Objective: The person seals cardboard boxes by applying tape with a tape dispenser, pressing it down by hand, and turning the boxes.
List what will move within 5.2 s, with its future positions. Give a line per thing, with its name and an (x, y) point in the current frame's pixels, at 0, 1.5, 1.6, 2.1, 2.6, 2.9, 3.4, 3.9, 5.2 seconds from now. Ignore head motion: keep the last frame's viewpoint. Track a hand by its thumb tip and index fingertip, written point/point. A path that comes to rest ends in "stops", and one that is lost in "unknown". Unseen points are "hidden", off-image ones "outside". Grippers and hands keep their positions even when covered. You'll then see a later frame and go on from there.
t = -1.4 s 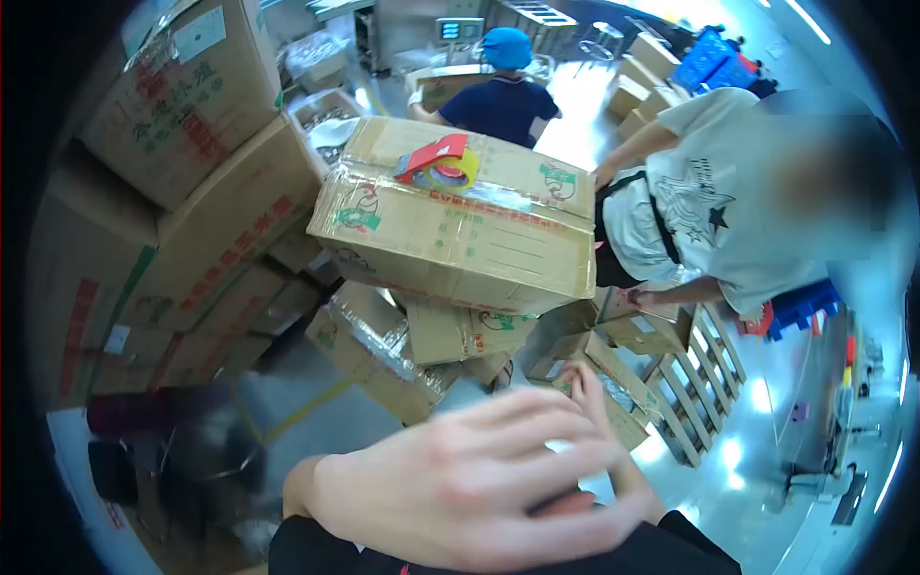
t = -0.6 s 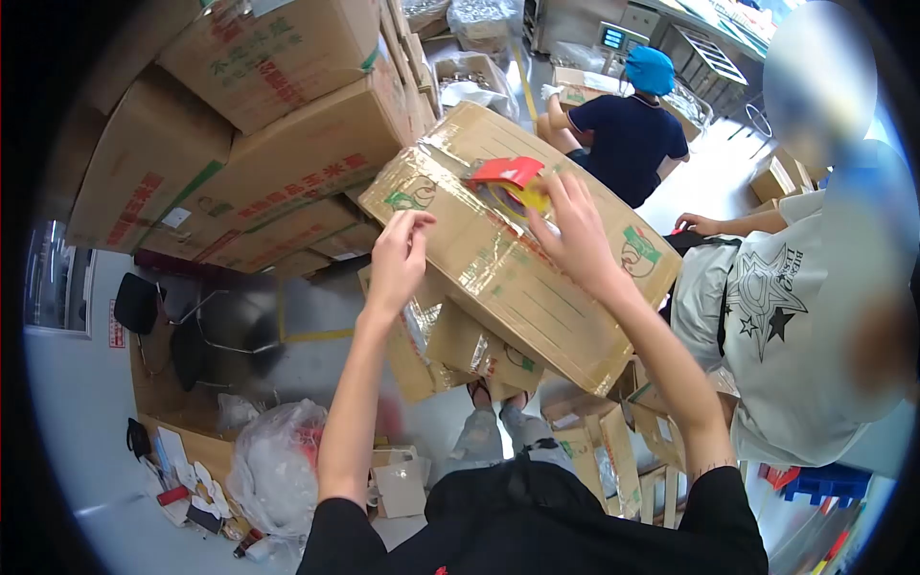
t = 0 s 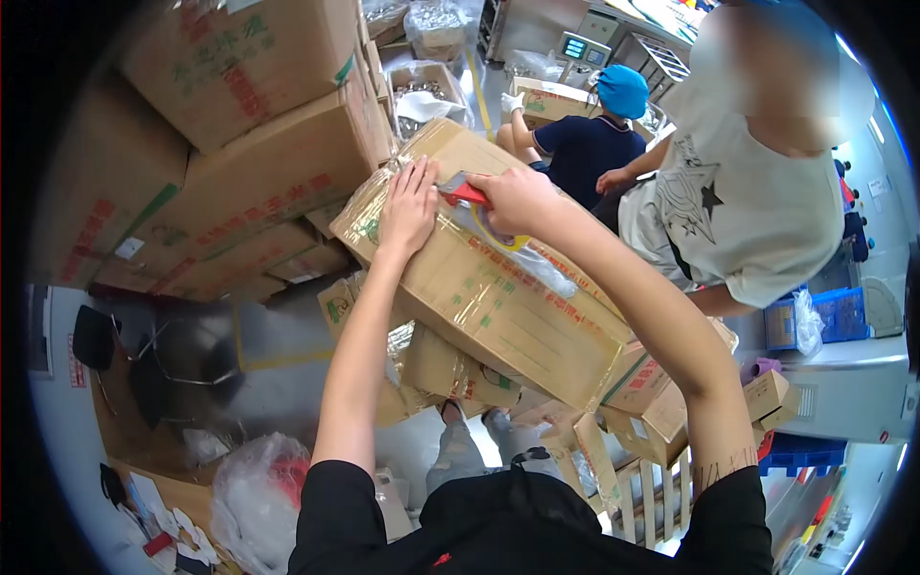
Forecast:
red tape dispenser with yellow tape roll: (486, 208) (741, 328) (728, 329) (720, 324) (673, 333) (712, 318) (438, 183) (376, 140) (755, 377)
left hand: (431, 189)/(433, 162) (644, 305)/(635, 269) (648, 313)/(645, 275) (641, 329)/(656, 287) (611, 321)/(624, 280) (586, 331)/(594, 308) (399, 198)/(380, 184) (365, 187)/(341, 178) (550, 337)/(556, 347)
right hand: (491, 214)/(474, 190) (687, 380)/(678, 350) (674, 377)/(666, 348) (667, 367)/(653, 339) (642, 367)/(634, 345) (687, 369)/(678, 337) (482, 179)/(463, 170) (412, 131)/(396, 127) (623, 402)/(620, 348)

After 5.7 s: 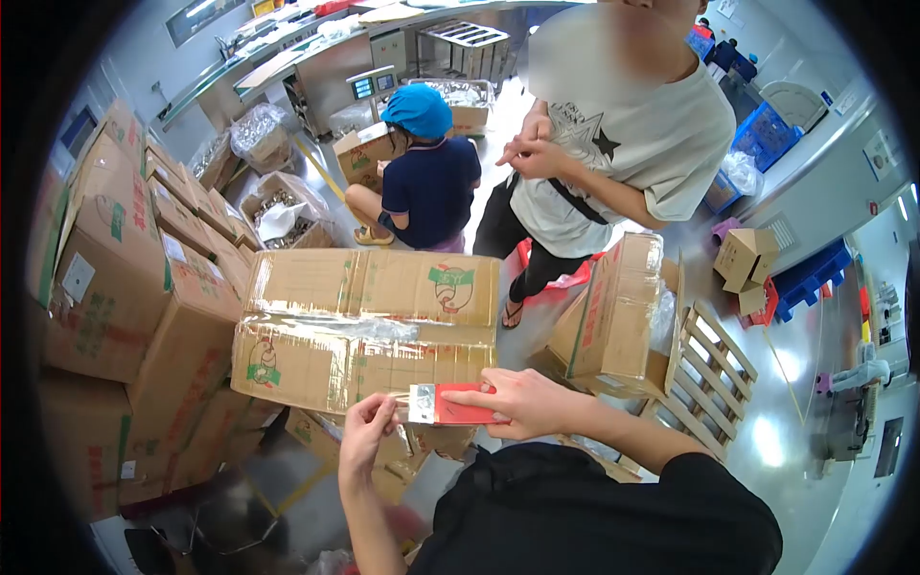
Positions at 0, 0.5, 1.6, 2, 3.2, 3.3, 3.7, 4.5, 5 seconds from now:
red tape dispenser with yellow tape roll: (453, 405) (437, 403) (210, 312) (245, 314) (457, 353) (485, 353) (542, 350) (536, 341) (541, 323)
left hand: (392, 398)/(401, 407) (363, 393)/(372, 392) (221, 354)/(209, 344) (219, 351)/(209, 338) (253, 321)/(243, 314) (256, 318)/(240, 309) (353, 314)/(311, 310) (441, 321)/(401, 305) (499, 330)/(451, 300)
right hand: (489, 428)/(447, 394) (474, 416)/(424, 392) (206, 317)/(196, 301) (236, 320)/(227, 305) (492, 372)/(447, 346) (518, 370)/(477, 343) (575, 369)/(536, 340) (563, 360)/(530, 332) (573, 353)/(572, 352)

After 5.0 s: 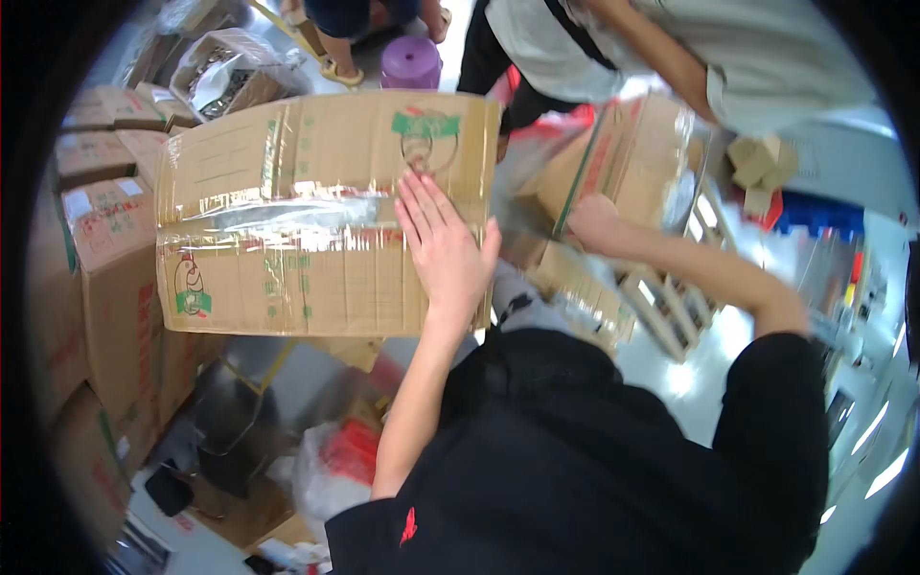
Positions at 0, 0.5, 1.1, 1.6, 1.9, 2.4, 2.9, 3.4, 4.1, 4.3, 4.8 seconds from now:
red tape dispenser with yellow tape roll: (561, 221) (578, 199) (150, 235) (149, 226) (158, 220) (191, 221) (333, 205) (563, 211) (535, 204) (524, 202) (562, 216)
left hand: (495, 221)/(423, 178) (482, 225)/(457, 182) (152, 275)/(146, 273) (161, 264)/(157, 261) (162, 266)/(157, 260) (162, 217)/(162, 203) (167, 194)/(168, 203) (173, 187)/(167, 208) (448, 175)/(376, 155) (498, 185)/(421, 152) (481, 198)/(451, 159)
right hand: (584, 239)/(583, 235) (598, 214)/(579, 152) (141, 238)/(126, 221) (135, 240)/(139, 218) (146, 245)/(151, 217) (193, 232)/(177, 215) (393, 227)/(307, 193) (598, 240)/(553, 193) (566, 225)/(524, 187) (543, 212)/(524, 189) (562, 218)/(559, 186)

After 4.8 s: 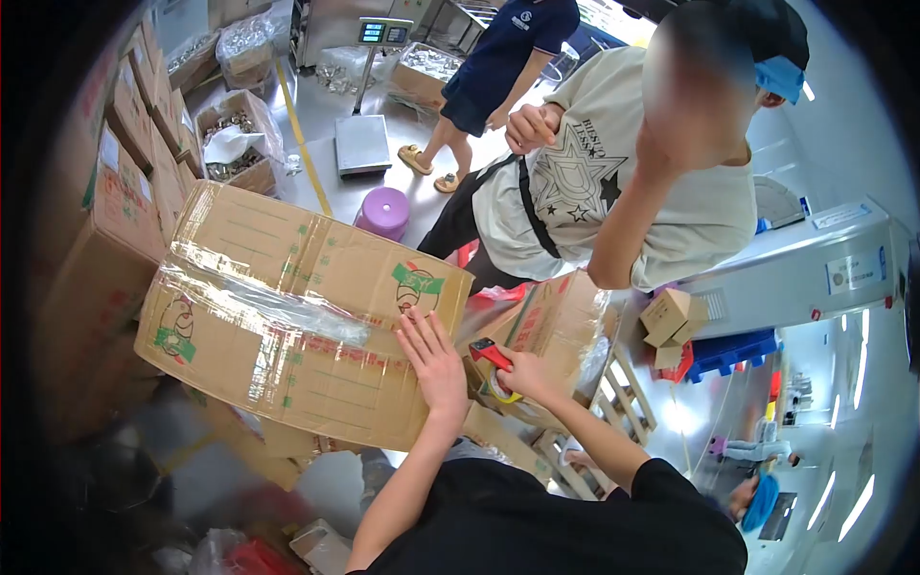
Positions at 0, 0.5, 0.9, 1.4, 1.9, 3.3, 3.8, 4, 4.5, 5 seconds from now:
red tape dispenser with yellow tape roll: (497, 371) (506, 389) (524, 375) (447, 464) (228, 337) (174, 233) (181, 242) (188, 255) (198, 264) (183, 263)
left hand: (445, 346)/(429, 311) (440, 396)/(445, 363) (299, 308)/(298, 270) (194, 293)/(183, 262) (164, 280)/(160, 266) (149, 274)/(168, 262) (151, 263)/(168, 251) (160, 247)/(173, 235) (167, 252)/(171, 238) (182, 260)/(174, 256)
right hand: (498, 372)/(498, 347) (505, 393)/(502, 364) (540, 384)/(533, 343) (467, 487)/(450, 464) (229, 337)/(220, 294) (156, 238)/(161, 226) (174, 238)/(163, 221) (185, 254)/(169, 227) (178, 261)/(174, 243) (207, 269)/(217, 245)

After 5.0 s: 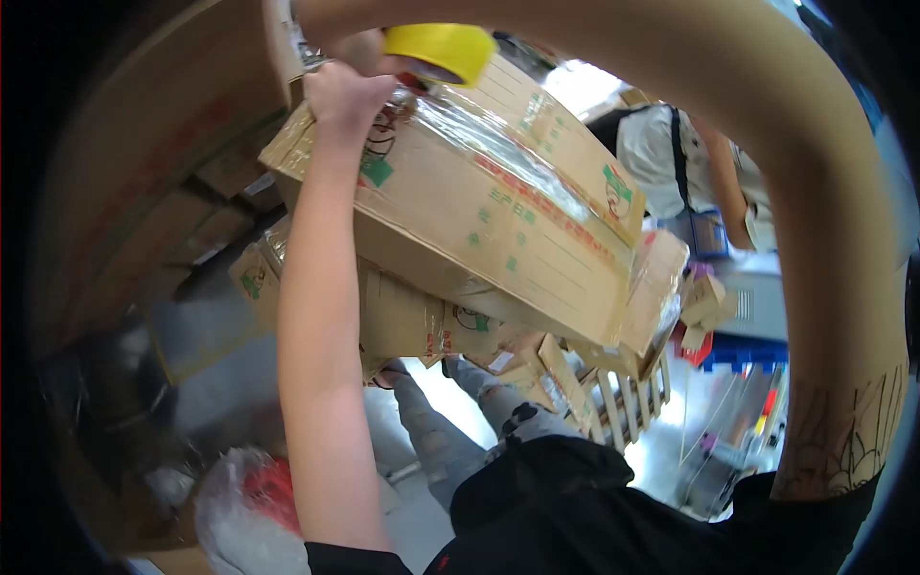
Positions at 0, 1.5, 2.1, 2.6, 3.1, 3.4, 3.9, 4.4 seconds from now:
red tape dispenser with yellow tape roll: (434, 55) (620, 101) (593, 75) (583, 91) (556, 212) (499, 335) (451, 382) (434, 403)
left hand: (390, 65)/(360, 62) (464, 143)/(455, 89) (470, 130)/(454, 79) (461, 133)/(444, 83) (449, 132)/(442, 85) (451, 133)/(444, 86) stops
right hand: (502, 69)/(494, 58) (614, 83)/(608, 98) (592, 58)/(587, 67) (581, 68)/(579, 83) (559, 181)/(566, 199) (485, 379)/(535, 308) (424, 429)/(473, 369) (422, 382)/(420, 386)

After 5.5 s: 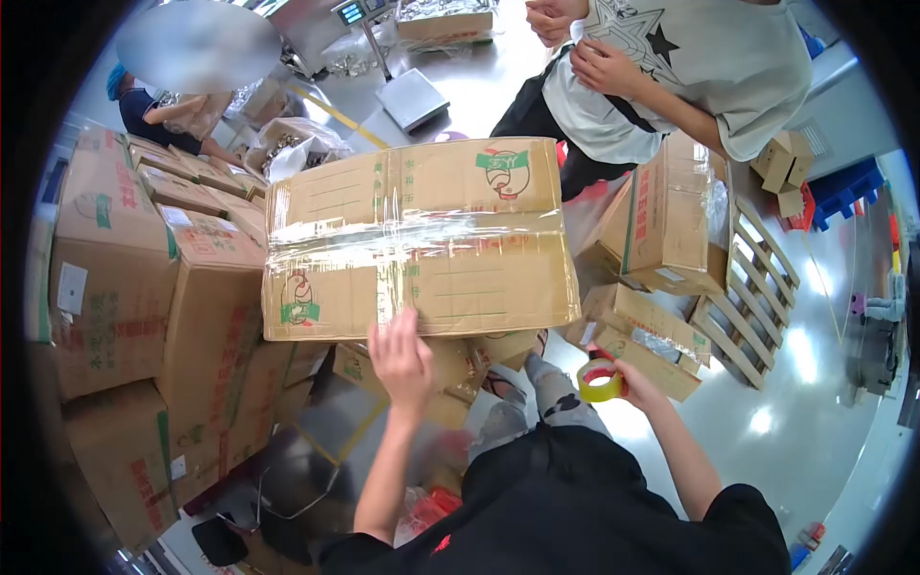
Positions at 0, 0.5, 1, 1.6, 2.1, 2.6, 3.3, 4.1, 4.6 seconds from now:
red tape dispenser with yellow tape roll: (599, 377) (632, 366) (745, 399) (674, 448) (618, 478) (632, 467) (624, 492) (669, 471) (672, 481)
large cardboard box with green and red print: (417, 239) (417, 239) (417, 239) (417, 239) (417, 239) (417, 239) (417, 239) (614, 261) (661, 323)
left hand: (418, 341)/(405, 308) (418, 206)/(403, 178) (455, 390)/(444, 357) (427, 447)/(425, 436) (496, 423)/(491, 416) (476, 454)/(474, 457) (482, 418)/(480, 420) (503, 390)/(520, 371) (556, 443)/(554, 430)
right hand: (610, 365)/(597, 364) (642, 355)/(629, 352) (757, 391)/(760, 382) (580, 499)/(583, 495) (623, 470)/(627, 458) (635, 459)/(635, 453) (623, 483)/(632, 478) (669, 467)/(673, 454) (671, 476)/(675, 468)

